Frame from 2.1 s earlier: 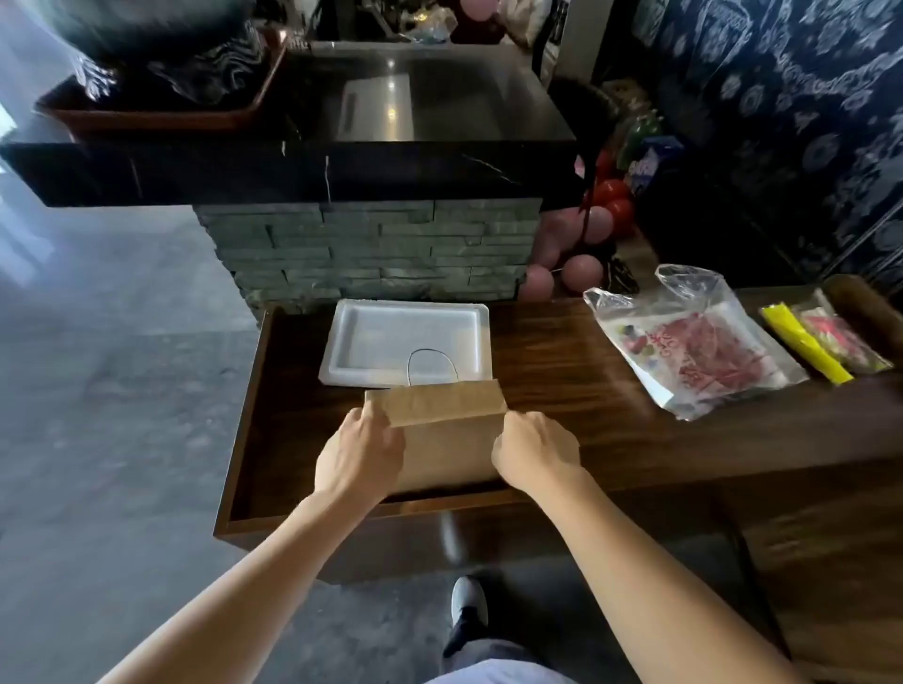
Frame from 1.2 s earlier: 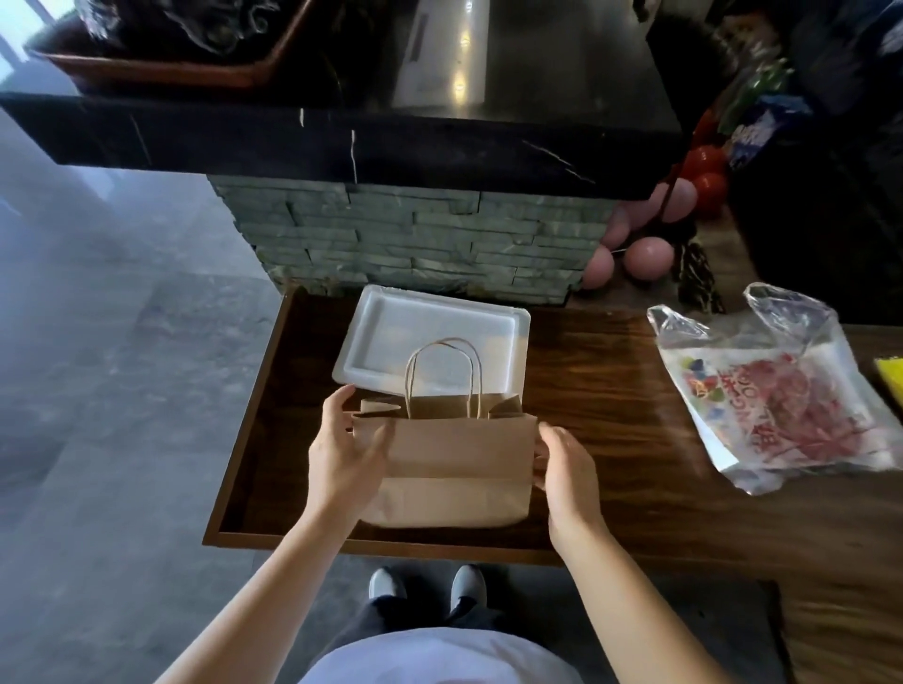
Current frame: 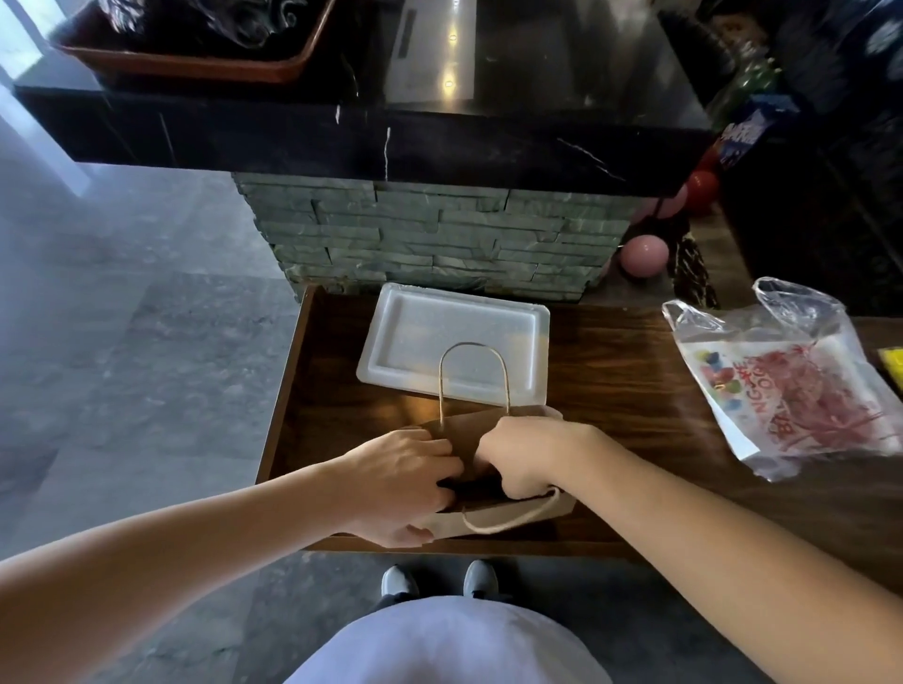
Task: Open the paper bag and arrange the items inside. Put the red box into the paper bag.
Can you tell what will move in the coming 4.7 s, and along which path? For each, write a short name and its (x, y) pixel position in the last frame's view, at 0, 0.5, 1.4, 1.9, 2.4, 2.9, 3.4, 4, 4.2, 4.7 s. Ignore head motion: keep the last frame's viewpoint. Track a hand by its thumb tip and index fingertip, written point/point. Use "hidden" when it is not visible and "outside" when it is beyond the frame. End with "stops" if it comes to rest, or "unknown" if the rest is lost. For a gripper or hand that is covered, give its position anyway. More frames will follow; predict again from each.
brown paper bag with handles: (477, 477) (495, 463) (500, 462) (497, 451) (486, 451) (496, 462) (503, 464) (498, 465) (502, 466) (501, 455)
red box: hidden (464, 446) (464, 446) (464, 446) (464, 446) (440, 437) (452, 445) (448, 451) (446, 455) (459, 459)
left hand: (436, 535)/(437, 505) (406, 508)/(404, 487) (394, 508)/(411, 489) (404, 511)/(392, 486) (387, 494)/(378, 496) (400, 490)/(394, 487) (404, 492)/(409, 480) (397, 497)/(401, 487) (398, 495)/(399, 487) (406, 495)/(409, 484)
right hand: (511, 475)/(494, 478) (543, 521)/(459, 409) (566, 527)/(482, 399) (545, 498)/(487, 408) (465, 483)/(451, 464) (457, 489)/(444, 473) (451, 435)/(459, 442) (440, 466)/(451, 462) (447, 477)/(454, 460) (473, 507)/(455, 434)

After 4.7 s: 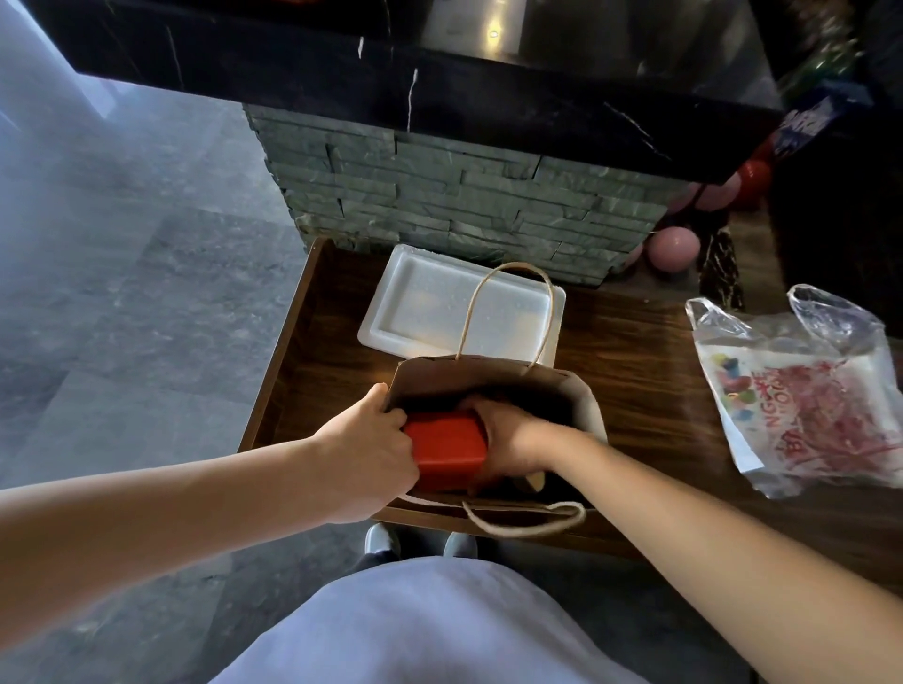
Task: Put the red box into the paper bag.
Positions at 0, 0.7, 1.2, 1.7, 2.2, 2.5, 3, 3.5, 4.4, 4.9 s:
red box: (444, 448) (496, 427) (474, 395) (381, 383) (413, 396) (414, 388) (416, 380) (362, 360) (354, 341) (388, 335)
red box: (446, 470) (446, 470) (446, 470) (434, 472) (440, 473) (448, 464) (458, 447) (470, 453) (462, 434) (467, 431)
left hand: (390, 470)/(395, 459) (459, 475)/(470, 358) (428, 450)/(427, 330) (398, 458)/(341, 347) (428, 466)/(381, 358) (421, 452)/(370, 348) (419, 441)/(366, 340) (414, 435)/(357, 338) (408, 433)/(339, 333) (413, 432)/(351, 332)
right hand: (459, 489)/(450, 411) (472, 479)/(486, 376) (485, 470)/(488, 361) (452, 479)/(459, 450) (454, 471)/(446, 464) (465, 455)/(450, 446) (462, 461)/(475, 447) (468, 427)/(470, 432) (492, 451)/(485, 416) (485, 416)/(484, 394)

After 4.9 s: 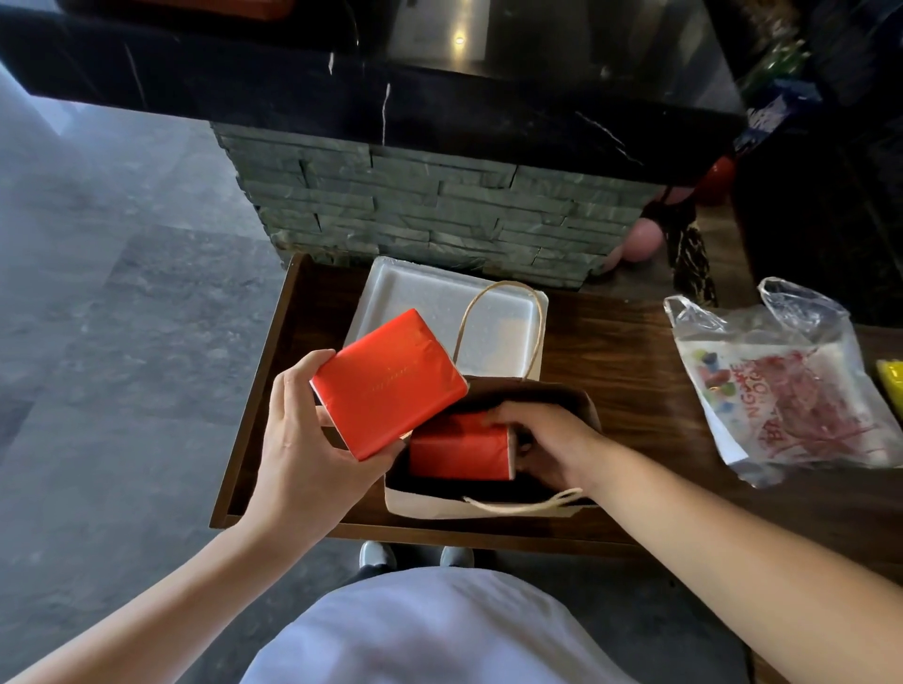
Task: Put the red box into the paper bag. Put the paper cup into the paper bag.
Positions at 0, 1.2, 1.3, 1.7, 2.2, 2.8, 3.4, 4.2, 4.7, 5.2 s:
brown paper bag with handles: (491, 451) (491, 451) (491, 451) (491, 451) (476, 449) (460, 453) (463, 460) (485, 465) (484, 454) (482, 462)
red box: (389, 384) (396, 381) (396, 380) (413, 391) (544, 449) (450, 447) (417, 457) (438, 457) stops
red box: (461, 447) (436, 462) (435, 462) (430, 474) (414, 512) stops
left hand: (407, 452)/(338, 355) (412, 444)/(345, 353) (411, 444)/(343, 352) (413, 453)/(366, 350) (388, 433)/(373, 360) (344, 447)/(343, 428) (354, 453)/(365, 445) (383, 456)/(394, 445) (385, 451)/(398, 444) (453, 483)/(434, 409)
right hand: (478, 430)/(475, 406) (450, 467)/(455, 457) (456, 460)/(460, 454) (462, 386)/(446, 377) (570, 434)/(567, 424) (471, 432)/(475, 431) (454, 466)/(447, 471) (492, 476)/(487, 455) (518, 487)/(528, 440) (486, 486)/(462, 405)

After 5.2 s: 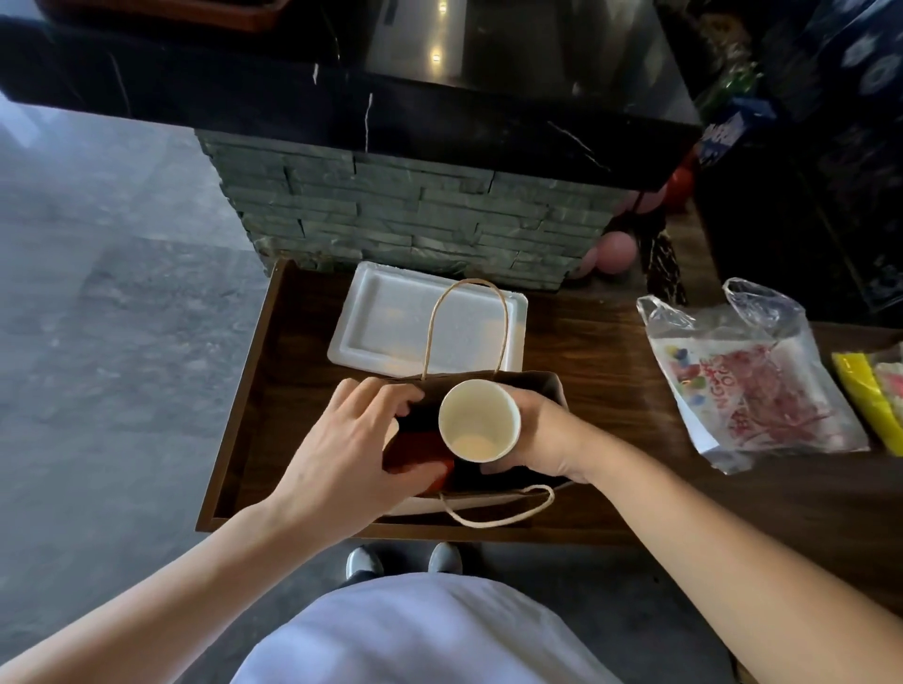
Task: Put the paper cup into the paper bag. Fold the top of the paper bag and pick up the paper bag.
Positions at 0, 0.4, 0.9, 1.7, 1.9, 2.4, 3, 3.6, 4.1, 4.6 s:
brown paper bag with handles: (468, 448) (465, 456) (462, 448) (470, 446) (463, 434) (470, 441) (457, 468) (464, 464) (477, 453) (470, 463)
white paper cup: (480, 420) (501, 417) (500, 435) (483, 453) (479, 457) (507, 454) (507, 454) (507, 454) (507, 454) hidden
left hand: (441, 468)/(421, 399) (481, 450)/(469, 390) (414, 444)/(426, 390) (388, 437)/(381, 370) (389, 434)/(385, 367) (370, 508)/(376, 448) (380, 504)/(384, 467) (396, 462)/(377, 412) (406, 508)/(398, 418) (411, 437)/(418, 437)
right hand: (473, 473)/(448, 395) (481, 474)/(484, 368) (505, 481)/(485, 397) (473, 450)/(468, 434) (465, 446)/(471, 420) (566, 528)/(559, 465) (518, 498)/(517, 467) (515, 463)/(519, 438) (526, 476)/(571, 377) (524, 436)/(517, 425)

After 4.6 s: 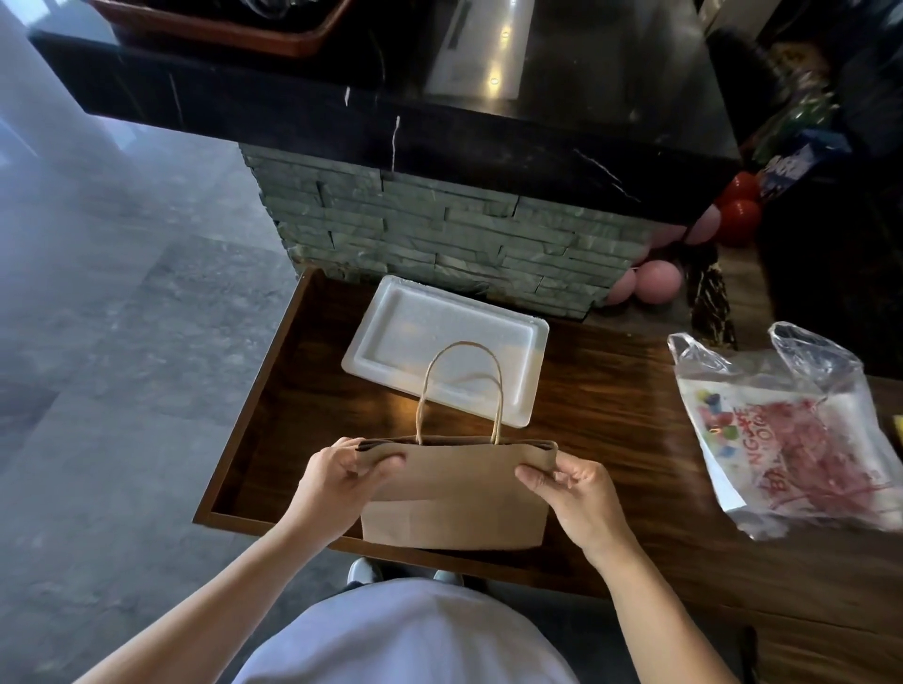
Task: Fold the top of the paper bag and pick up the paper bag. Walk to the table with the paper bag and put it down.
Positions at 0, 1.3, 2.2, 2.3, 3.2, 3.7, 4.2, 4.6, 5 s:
brown paper bag with handles: (456, 492) (472, 504) (465, 500) (465, 501) (264, 532) hidden hidden hidden hidden
left hand: (401, 457)/(407, 458) (436, 512)/(436, 491) (412, 508)/(417, 440) (417, 505)/(417, 439) (191, 564)/(171, 506) unknown
right hand: (516, 472)/(511, 458) (442, 508)/(439, 496) (504, 546)/(523, 474) (501, 545)/(521, 473) (302, 538)/(322, 451) outside unknown

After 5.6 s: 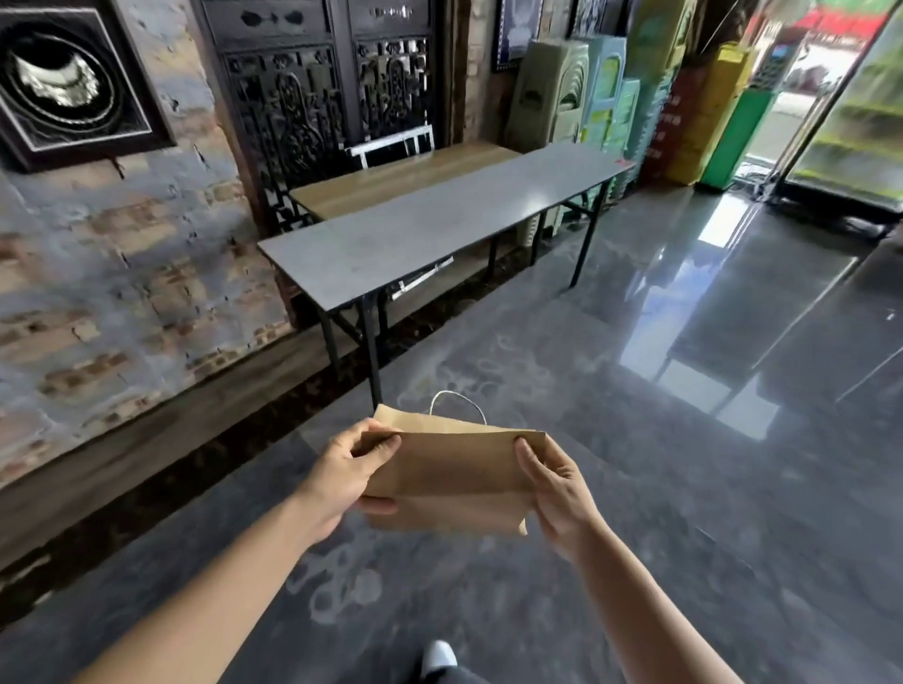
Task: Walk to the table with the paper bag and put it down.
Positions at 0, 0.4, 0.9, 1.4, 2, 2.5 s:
brown paper bag with handles: (451, 472) (439, 279) (424, 195) (424, 197) (421, 207) (423, 205)
left hand: (399, 436)/(401, 439) (404, 261)/(406, 259) (396, 186)/(398, 184) (404, 197)/(407, 194) (403, 214)/(401, 211) (403, 205)/(401, 207)
right hand: (513, 445)/(504, 449) (476, 260)/(472, 263) (444, 174)/(445, 190) (442, 195)/(434, 186) (434, 197)/(432, 198) (435, 197)/(439, 194)

